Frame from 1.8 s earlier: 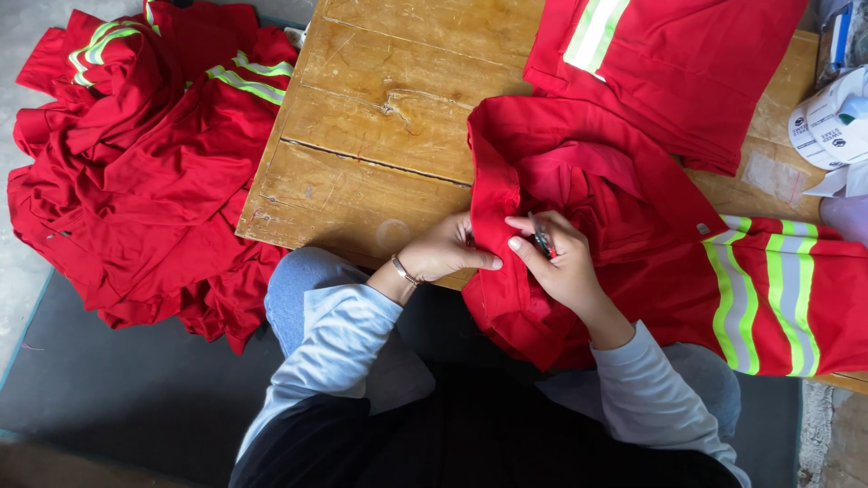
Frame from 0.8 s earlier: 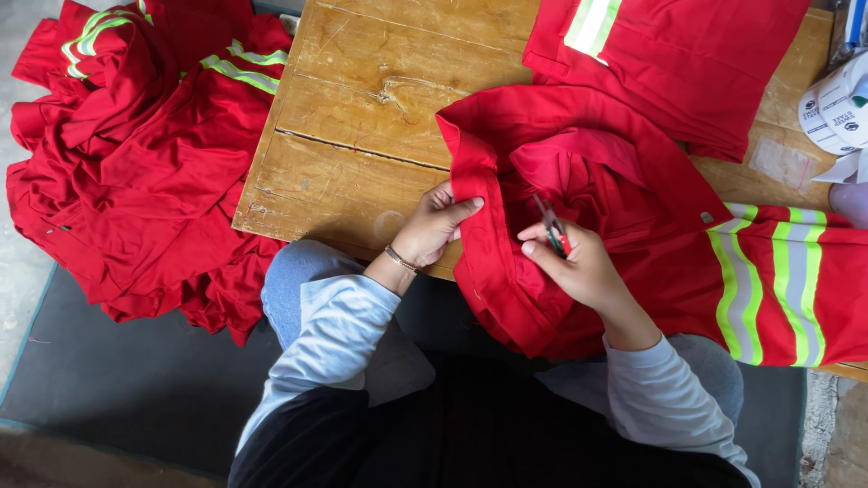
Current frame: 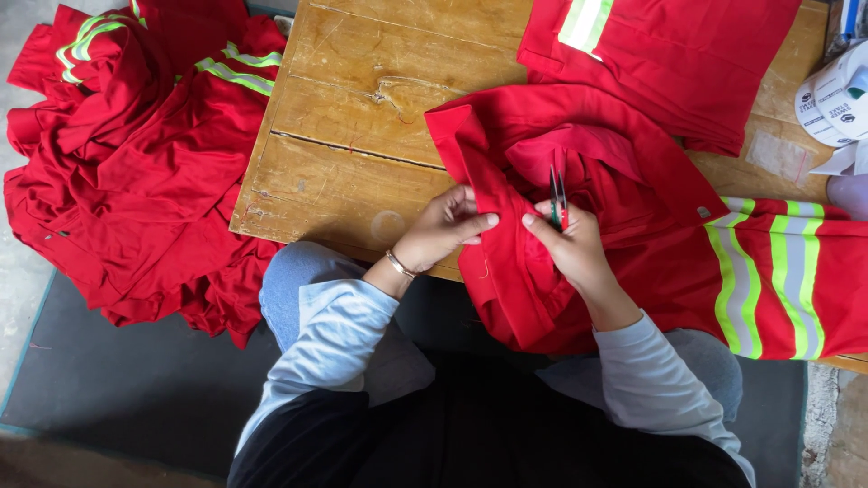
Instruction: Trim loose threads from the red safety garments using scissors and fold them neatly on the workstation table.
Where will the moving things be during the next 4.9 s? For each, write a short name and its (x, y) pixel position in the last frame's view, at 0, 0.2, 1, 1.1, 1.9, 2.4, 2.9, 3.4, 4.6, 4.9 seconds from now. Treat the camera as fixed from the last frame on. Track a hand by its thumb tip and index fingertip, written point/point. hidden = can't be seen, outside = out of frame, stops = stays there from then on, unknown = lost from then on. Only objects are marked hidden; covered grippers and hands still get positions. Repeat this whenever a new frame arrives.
small thread snips: (557, 202) (558, 196) (568, 191) (569, 191) (590, 187) (528, 274) (512, 289) (514, 293) (541, 237) (499, 265)
left hand: (499, 219)/(491, 203) (485, 199)/(482, 200) (391, 140)/(391, 134) (466, 192)/(470, 199) (526, 257)/(532, 249) (478, 211)/(480, 197) (472, 193)/(471, 200) (470, 187)/(469, 183) (496, 213)/(492, 205) (429, 182)/(404, 177)
right hand: (527, 217)/(531, 212) (529, 206)/(528, 205) (536, 207)/(541, 214) (537, 208)/(542, 215) (555, 196)/(557, 200) (511, 268)/(508, 248) (518, 264)/(501, 253) (524, 296)/(538, 294) (510, 255)/(522, 210) (480, 269)/(482, 257)

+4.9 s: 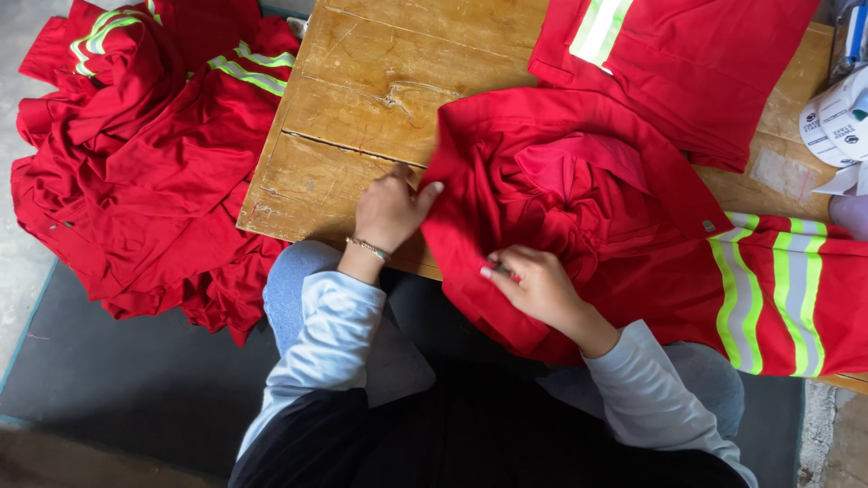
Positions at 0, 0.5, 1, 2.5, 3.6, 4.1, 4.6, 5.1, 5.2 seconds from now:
small thread snips: (505, 271) (491, 302) (547, 251) (594, 224) (604, 215) (653, 194) (631, 194) (558, 228) (547, 241)
left hand: (438, 186)/(413, 181) (422, 192)/(425, 169) (456, 245)/(488, 215) (529, 238)/(522, 174) (514, 231)/(514, 197) (493, 217)/(483, 226) (496, 233)/(491, 247) (497, 234)/(498, 244) (497, 231)/(498, 242)
right hand: (485, 274)/(488, 262) (483, 303)/(488, 303) (517, 273)/(519, 263) (564, 246)/(581, 262) (574, 233)/(575, 239) (614, 206)/(617, 201) (609, 197)/(612, 200) (542, 253)/(554, 206) (535, 254)/(537, 222)

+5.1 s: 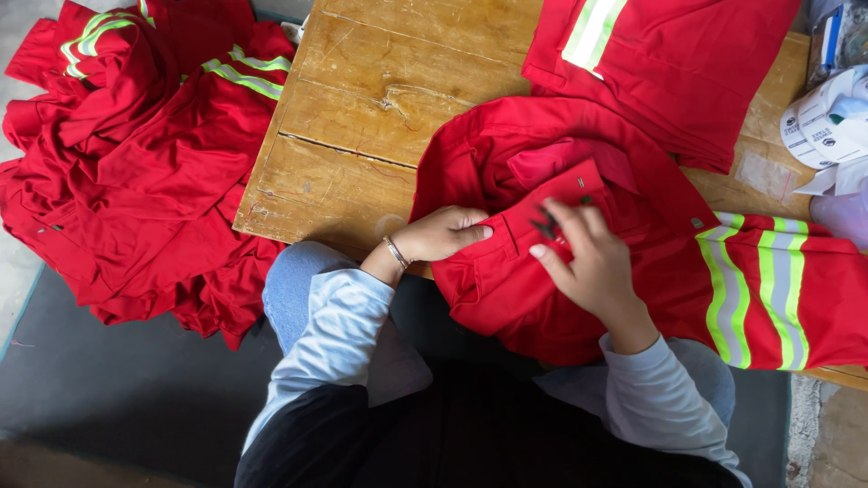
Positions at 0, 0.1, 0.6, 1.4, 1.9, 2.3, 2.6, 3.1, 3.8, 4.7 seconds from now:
small thread snips: (552, 225) (542, 237) (526, 266) (548, 240) (526, 254) (526, 253) (528, 247) (543, 248) (594, 210) (551, 254)
left hand: (492, 231)/(494, 242) (492, 229)/(494, 240) (509, 233)/(508, 222) (500, 228)/(504, 218) (499, 226)/(503, 216) (497, 225)/(502, 215) (498, 226)/(501, 217) (508, 265)/(503, 264) (477, 231)/(477, 211) (523, 241)/(519, 252)
right hand: (536, 249)/(548, 203) (530, 251)/(532, 219) (511, 258)/(508, 245) (523, 266)/(542, 226) (525, 264)/(532, 240) (526, 261)/(533, 243) (528, 257)/(538, 239) (517, 260)/(524, 214) (560, 229)/(569, 209) (532, 258)/(538, 251)

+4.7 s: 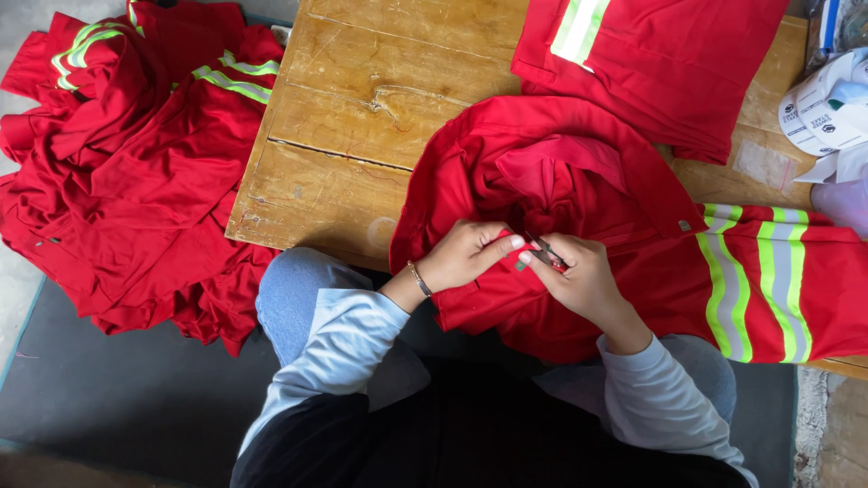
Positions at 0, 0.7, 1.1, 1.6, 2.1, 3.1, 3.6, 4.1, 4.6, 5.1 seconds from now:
red safety trousers with reflective stripes: (617, 240) (612, 244) (625, 244) (616, 251) (618, 251) (632, 260) (643, 259) stops
small thread snips: (547, 253) (656, 199) (547, 243) (625, 212) (650, 199) (684, 215) (603, 199) (530, 225) stops
left hand: (517, 241)/(513, 253) (478, 234)/(475, 231) (470, 239)/(463, 222) (463, 223)/(451, 224) (472, 200)/(460, 202) (490, 223)/(451, 220) (498, 224)/(501, 220) (498, 219)/(506, 212) (500, 224)/(509, 218) (499, 223)/(510, 218)
right hand: (527, 258)/(533, 250) (643, 181)/(649, 174) (534, 243)/(535, 239) (609, 216)/(615, 225) (631, 200)/(638, 203) (645, 219)/(644, 216) (581, 222)/(611, 170) (529, 239)/(531, 211) (524, 241)/(521, 219) (524, 242)/(524, 215)

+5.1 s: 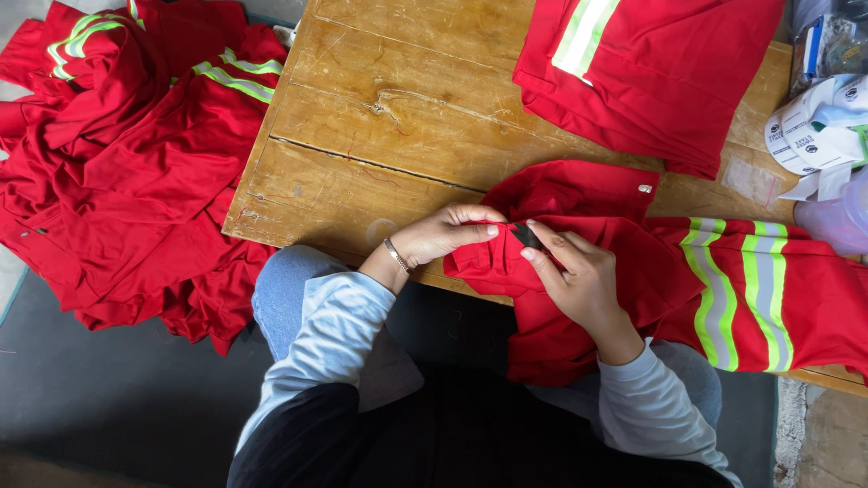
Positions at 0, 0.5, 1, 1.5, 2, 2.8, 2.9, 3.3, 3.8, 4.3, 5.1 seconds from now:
red safety trousers with reflective stripes: (637, 268) (636, 269) (636, 267) (634, 267) (632, 268) (633, 268) (633, 269) (633, 265) (622, 276) (626, 273) (637, 274)
small thread snips: (529, 237) (544, 250) (580, 243) (523, 266) (540, 248) (521, 258) (521, 259) (540, 250) (646, 263) (636, 211) (531, 249)
left hand: (499, 230)/(510, 225) (507, 237)/(517, 234) (500, 228)/(508, 225) (492, 223)/(509, 195) (502, 251)/(505, 228) (494, 265)/(508, 229) (494, 264)/(509, 230) (492, 269)/(525, 228) (472, 242)/(471, 238) (474, 237)/(469, 235) (491, 234)/(501, 236)
right hand: (524, 248)/(525, 222) (522, 249)/(521, 222) (557, 252)/(560, 264) (516, 256)/(510, 240) (521, 272)/(538, 241) (521, 269)/(535, 252) (522, 266)/(533, 255) (514, 259)/(523, 249) (608, 256)/(620, 271) (623, 205)/(647, 221) (529, 261)/(536, 230)

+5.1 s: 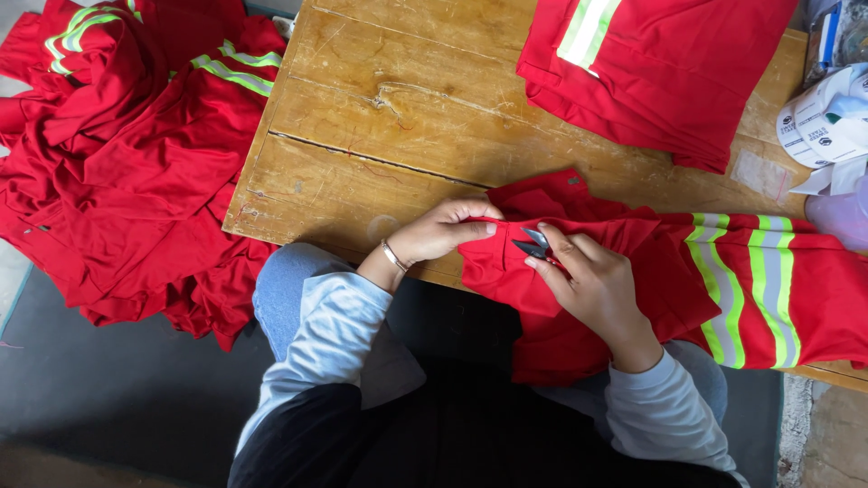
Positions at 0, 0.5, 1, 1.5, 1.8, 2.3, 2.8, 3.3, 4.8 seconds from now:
red safety trousers with reflective stripes: (644, 271) (642, 272) (641, 272) (641, 272) (643, 273) (643, 272) (647, 271) (662, 286) (612, 273)
small thread snips: (536, 245) (533, 243) (526, 245) (565, 249) (521, 251) (535, 246) (555, 276) (699, 229) (677, 238)
left hand: (495, 231)/(505, 232) (501, 232)/(512, 232) (510, 236)/(517, 236) (508, 231)/(517, 232) (512, 239)/(518, 237) (505, 232)/(511, 232) (485, 250)/(491, 242) (479, 177)/(470, 162) (453, 155)/(444, 146)
right hand: (534, 258)/(541, 227) (533, 255)/(533, 232) (535, 242)/(529, 232) (537, 242)/(539, 224) (534, 246)/(529, 236) (526, 262)/(532, 233) (525, 279)/(528, 250) (657, 237)/(673, 213) (662, 245)/(678, 227)

